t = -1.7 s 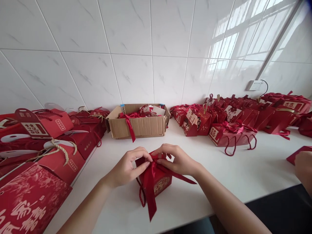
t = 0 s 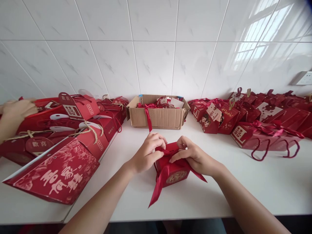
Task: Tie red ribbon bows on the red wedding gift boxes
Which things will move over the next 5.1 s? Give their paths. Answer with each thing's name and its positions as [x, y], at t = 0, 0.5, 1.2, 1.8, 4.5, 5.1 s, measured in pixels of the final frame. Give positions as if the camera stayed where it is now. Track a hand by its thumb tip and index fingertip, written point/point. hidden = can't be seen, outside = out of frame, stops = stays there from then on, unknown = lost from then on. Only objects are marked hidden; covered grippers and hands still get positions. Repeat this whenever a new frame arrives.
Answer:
small red gift box with gold emblem and red cord handles: [172, 168] [172, 167] [173, 168] [173, 170] [237, 135] [237, 135]
red satin ribbon bow: [167, 157] [170, 157] [173, 153] [173, 155] hidden [244, 126]
red floral gift box with gold calligraphy: [59, 174] [59, 174] [59, 174] [59, 174] hidden [188, 119]
left hand: [162, 150]/[163, 155] [175, 149]/[163, 154] [175, 154]/[163, 155] [178, 157]/[165, 158] unknown
right hand: [182, 153]/[170, 164] [181, 152]/[171, 162] [182, 149]/[185, 148] [184, 148]/[192, 151] [223, 100]/[215, 82] [187, 98]/[186, 103]

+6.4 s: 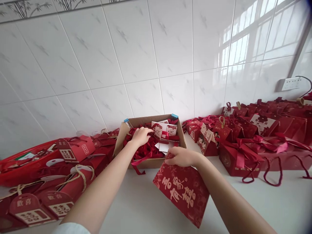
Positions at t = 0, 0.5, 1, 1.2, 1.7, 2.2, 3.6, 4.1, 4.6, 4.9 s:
red floral gift box with gold calligraphy: [183, 189] [183, 186] [166, 163] [156, 188] [150, 179] [152, 184] [145, 169] [149, 154] [140, 174] [143, 181]
short dark red ribbon handle: hidden [142, 117] [63, 204] [135, 200] [140, 200] [136, 207] [159, 139] [166, 167] [178, 146] [151, 136]
open cardboard box of ribbons and tags: [151, 142] [145, 138] stops
left hand: [153, 135]/[153, 131] [141, 125]/[141, 124] [128, 163]/[127, 168] [135, 166]/[141, 172] [137, 166]/[146, 175] [138, 171]/[146, 183] [149, 153]/[146, 157] [145, 157]/[149, 162] [142, 152]/[138, 158] [143, 150]/[138, 157]
right hand: [166, 163]/[169, 163] [167, 160]/[170, 160] [165, 142]/[163, 141] [163, 150]/[159, 152] [153, 161]/[150, 162] [152, 164]/[150, 164] [173, 135]/[179, 130] [168, 154]/[158, 151] [174, 143]/[187, 135] [174, 140]/[173, 125]

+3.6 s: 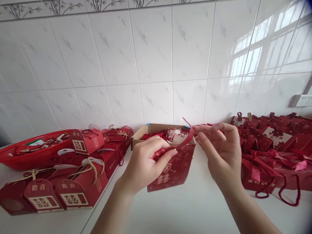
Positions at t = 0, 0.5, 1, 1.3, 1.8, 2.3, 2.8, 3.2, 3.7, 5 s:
red floral gift box with gold calligraphy: [171, 166] [176, 152] [167, 171] [169, 178] [182, 159] [181, 165] [178, 154] [177, 150] [180, 158] [213, 168]
short dark red ribbon handle: [186, 138] [196, 167] [212, 148] [178, 135] [204, 168] [203, 172] [205, 178] [209, 180] [210, 183] [209, 139]
left hand: [174, 151]/[171, 155] [171, 155]/[177, 160] [169, 150]/[164, 155] [169, 148]/[163, 154] [178, 166]/[180, 172] [177, 167]/[179, 174] [173, 165]/[180, 172] [175, 164]/[184, 172] [179, 164]/[191, 159] [175, 150]/[168, 132]
right hand: [201, 137]/[210, 131] [196, 155]/[189, 150] [204, 145]/[222, 137] [200, 141]/[205, 127] [202, 154]/[190, 149] [197, 164]/[187, 159] [202, 170]/[193, 172] [201, 170]/[196, 174] [200, 169]/[195, 177] [212, 147]/[208, 140]

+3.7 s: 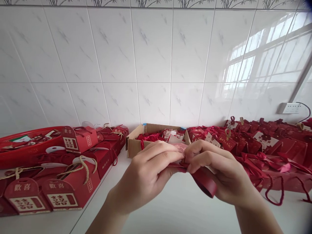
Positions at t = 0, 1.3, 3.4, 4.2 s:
red floral gift box with gold calligraphy: [176, 157] [207, 168] [199, 148] [199, 148]
short dark red ribbon handle: [205, 182] [204, 141] hidden hidden
red gift box with gold rope handles: [88, 175] [88, 175] [97, 183] [167, 198]
left hand: [175, 164]/[188, 158] [171, 150]/[166, 132] [107, 142]/[98, 144] [147, 150]/[140, 151]
right hand: [195, 169]/[190, 176] [207, 148]/[203, 142] [189, 177]/[180, 170] [181, 179]/[177, 171]

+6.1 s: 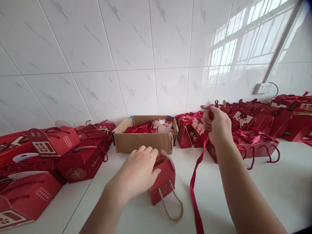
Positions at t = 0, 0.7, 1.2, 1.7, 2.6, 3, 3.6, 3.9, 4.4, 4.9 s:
red gift box with gold rope handles: [161, 179] [155, 183] [156, 184] [156, 184] [157, 184] [152, 183] stops
long red satin ribbon: [194, 179] [194, 190] [194, 190] [194, 193] [195, 190] [189, 179] [171, 178] [167, 165] [175, 177] [174, 178]
left hand: [159, 171]/[158, 168] [143, 176]/[157, 171] unknown
right hand: [208, 108]/[202, 109] [174, 157]/[178, 164] [173, 157]/[170, 160] [173, 158]/[168, 160] [171, 158]/[164, 155] [163, 161]/[158, 154] [170, 146]/[172, 152] [203, 125]/[203, 131] [158, 147]/[167, 152] [159, 156]/[168, 158]

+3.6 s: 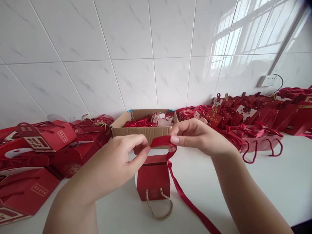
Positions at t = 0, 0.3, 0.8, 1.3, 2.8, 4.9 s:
long red satin ribbon: [173, 175] [170, 162] [177, 173] [176, 173] [179, 172] [173, 156]
left hand: [146, 150]/[141, 158] [141, 167]/[126, 171] [147, 160]/[138, 162] [146, 169]/[141, 169] [145, 170]/[146, 160] [124, 123]/[125, 126]
right hand: [172, 140]/[174, 147] [212, 115]/[212, 122] [158, 141]/[167, 146] [159, 150]/[169, 152] [156, 153]/[162, 158] [181, 141]/[189, 151]

